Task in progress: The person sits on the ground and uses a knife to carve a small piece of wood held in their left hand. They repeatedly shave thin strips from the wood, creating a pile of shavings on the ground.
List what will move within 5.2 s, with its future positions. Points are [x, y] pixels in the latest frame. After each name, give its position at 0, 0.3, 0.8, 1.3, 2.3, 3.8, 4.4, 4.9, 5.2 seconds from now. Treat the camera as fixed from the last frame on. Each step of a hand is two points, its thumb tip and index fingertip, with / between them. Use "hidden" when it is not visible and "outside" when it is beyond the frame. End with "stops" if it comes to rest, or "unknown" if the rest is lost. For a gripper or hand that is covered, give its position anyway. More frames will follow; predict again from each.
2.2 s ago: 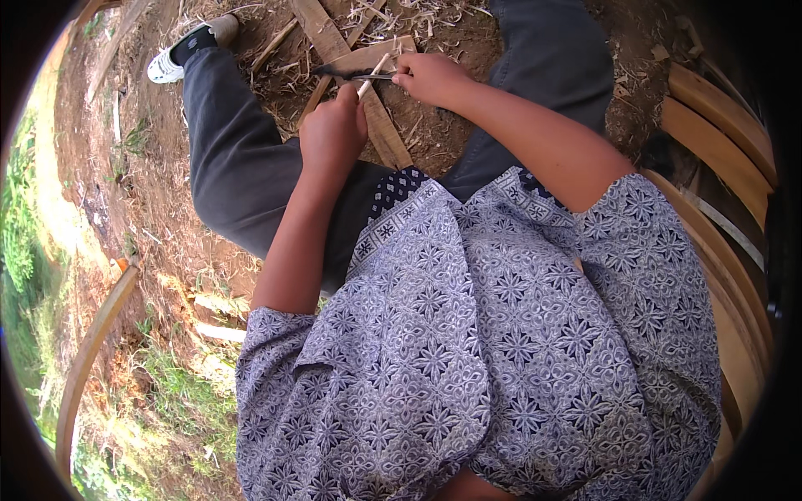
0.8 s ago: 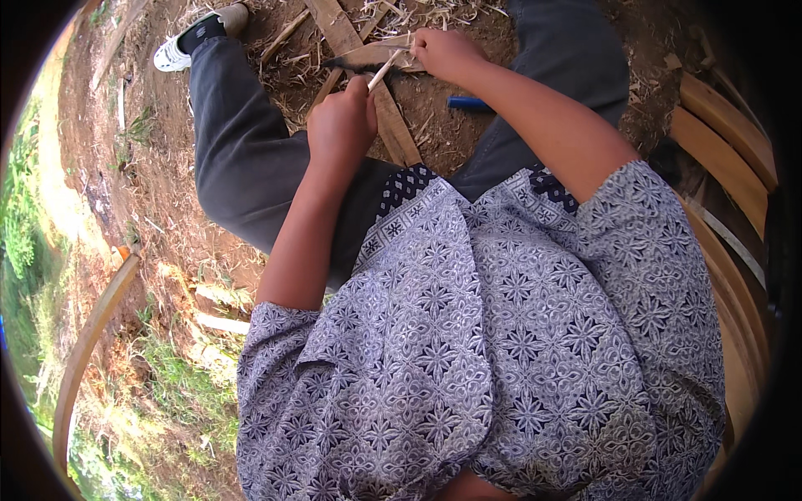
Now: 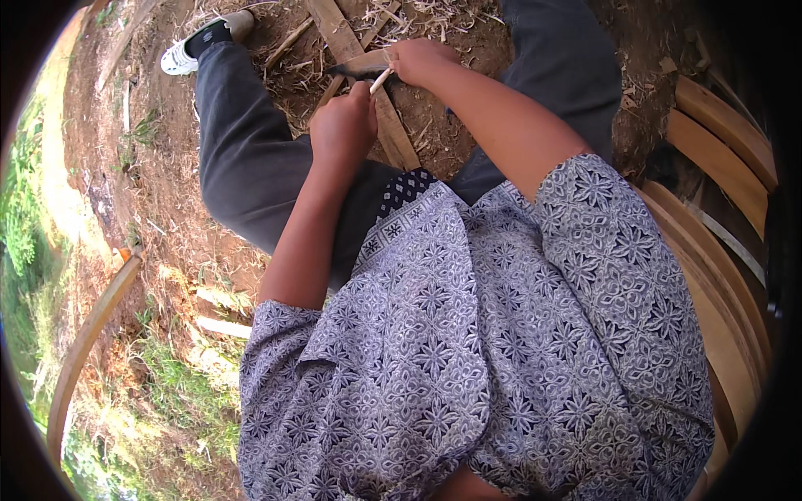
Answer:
thin pale wooden stick: [377, 84] [384, 84] [384, 82] [390, 79] [391, 82] stops
small carving knife: [390, 60] [403, 63] [406, 73] [414, 58] [410, 70] [415, 63] [420, 68] [420, 70] [425, 64]
left hand: [372, 102]/[360, 103] [378, 102]/[367, 104] [372, 107]/[369, 106] [377, 104]/[372, 105] [377, 111]/[382, 105] [404, 113]/[404, 100] [404, 108]/[399, 95] [403, 107]/[397, 93] [409, 111]/[404, 96]
right hand: [405, 66]/[403, 63] [412, 66]/[415, 64] [413, 76]/[419, 75] [419, 59]/[426, 58] [415, 71]/[429, 71] [418, 64]/[431, 65] [421, 67]/[436, 68] stops

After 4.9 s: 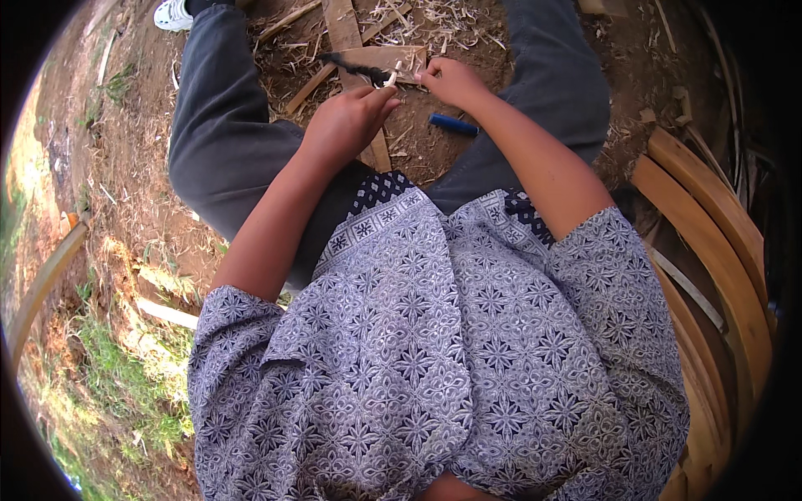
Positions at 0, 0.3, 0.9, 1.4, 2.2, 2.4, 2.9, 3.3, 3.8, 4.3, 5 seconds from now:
thin pale wooden stick: [391, 83] [395, 83] [396, 88] [399, 93] stops
left hand: [395, 108]/[392, 93] [400, 113]/[398, 97] [402, 122]/[400, 105] [405, 129]/[404, 109] [399, 134]/[406, 115] [396, 133]/[404, 119] [396, 135]/[403, 125] stops
right hand: [416, 74]/[430, 78] [419, 72]/[433, 77] [417, 75]/[437, 79] [421, 70]/[445, 77] [417, 67]/[443, 75] [420, 70]/[445, 75] [418, 69]/[444, 73] [423, 76]/[448, 76] [423, 69]/[450, 73] [420, 74]/[448, 79] [421, 79]/[450, 84]

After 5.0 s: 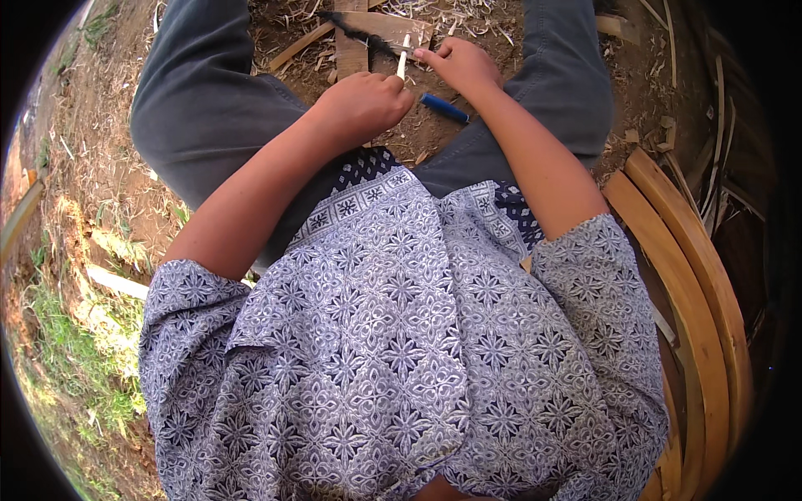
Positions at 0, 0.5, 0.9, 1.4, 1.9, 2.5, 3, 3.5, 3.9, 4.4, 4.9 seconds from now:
left hand: [385, 109]/[392, 104] [386, 106]/[392, 100] [388, 106]/[393, 100] [385, 105]/[392, 100] [393, 105]/[393, 98] [385, 108]/[391, 101] [393, 105]/[396, 96] [392, 97]/[395, 90] [394, 101]/[397, 94] [403, 93]/[399, 85] [403, 93]/[393, 85]

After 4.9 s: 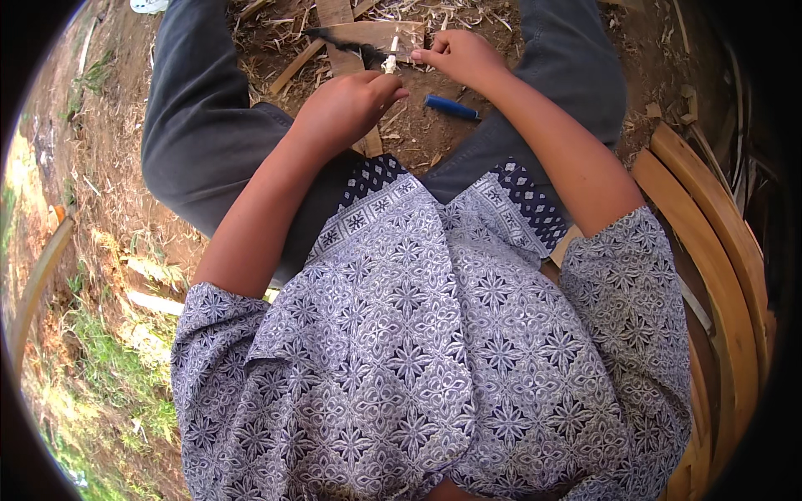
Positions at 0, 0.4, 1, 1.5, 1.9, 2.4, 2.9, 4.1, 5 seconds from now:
thin pale wooden stick: [391, 64] [395, 64] [391, 63] [391, 63] [396, 65] [389, 60] [396, 66] [387, 64] [367, 50]
small carving knife: [410, 55] [410, 40] [405, 49] [409, 51] [409, 40] [410, 54] [411, 41] [403, 47] [404, 34]
left hand: [400, 98]/[390, 91] [405, 97]/[394, 91] [402, 94]/[390, 88] [402, 96]/[389, 90] [405, 100]/[393, 95] [396, 90]/[387, 84] [404, 102]/[391, 96] [400, 99]/[386, 94] [369, 62]/[369, 65]
right hand: [414, 56]/[443, 61] [413, 43]/[435, 47] [409, 51]/[439, 56] [415, 52]/[443, 56] [411, 43]/[434, 47] [414, 56]/[440, 58] [413, 45]/[437, 50] [403, 49]/[435, 56] [403, 38]/[428, 58]

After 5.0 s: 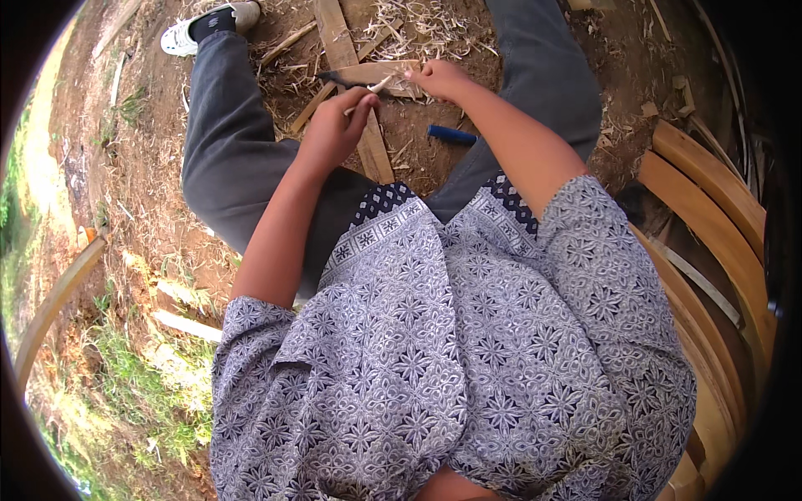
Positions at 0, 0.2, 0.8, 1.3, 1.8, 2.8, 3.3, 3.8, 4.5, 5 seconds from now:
thin pale wooden stick: [371, 93] [365, 94] [377, 99] [382, 100] [382, 99] [380, 101] [382, 98] [381, 99] [380, 99] [382, 106]
left hand: [373, 103]/[374, 106] [367, 100]/[367, 103] [386, 117]/[380, 115] [392, 118]/[384, 114] [388, 117]/[384, 114] [392, 121]/[386, 113] [389, 120]/[385, 113] [391, 117]/[384, 110] [387, 120]/[383, 112] [392, 126]/[386, 118]
right hand: [404, 79]/[429, 95] [396, 88]/[419, 93] [400, 85]/[422, 92] [403, 83]/[420, 89] [400, 87]/[419, 88] [399, 83]/[423, 85] [408, 81]/[427, 79] [399, 81]/[417, 80] [401, 89]/[422, 94] [397, 82]/[415, 80]

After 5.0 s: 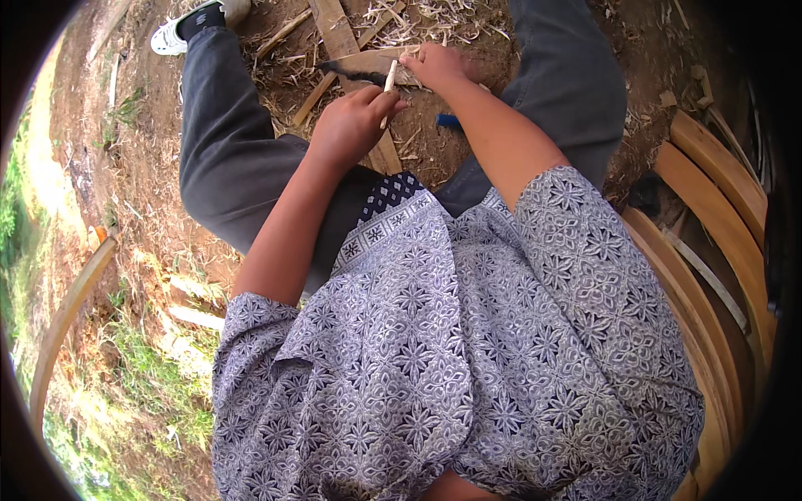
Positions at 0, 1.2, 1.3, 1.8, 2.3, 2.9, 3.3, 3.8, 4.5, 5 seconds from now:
thin pale wooden stick: [388, 88] [392, 88] [396, 85] [396, 83] [343, 59] [342, 47] [351, 47] [350, 55] [361, 61] [356, 60]
small carving knife: [402, 60] [412, 65] [411, 62] [405, 57] [415, 71] [376, 64] [398, 66] [393, 71] stops
left hand: [400, 108]/[394, 99] [404, 110]/[398, 101] [407, 113]/[401, 104] [408, 109]/[400, 103] [344, 59]/[334, 57] [347, 40]/[330, 43] [350, 42]/[333, 44] [349, 55]/[335, 56] [365, 61]/[352, 60] [361, 60]/[347, 63]
right hand: [405, 61]/[425, 58] [415, 65]/[444, 67] [415, 64]/[440, 64] [409, 59]/[430, 58] [411, 80]/[413, 65] [378, 83]/[385, 59] [400, 84]/[406, 67] [396, 79]/[396, 66] [405, 81]/[405, 70] [405, 82]/[405, 70]

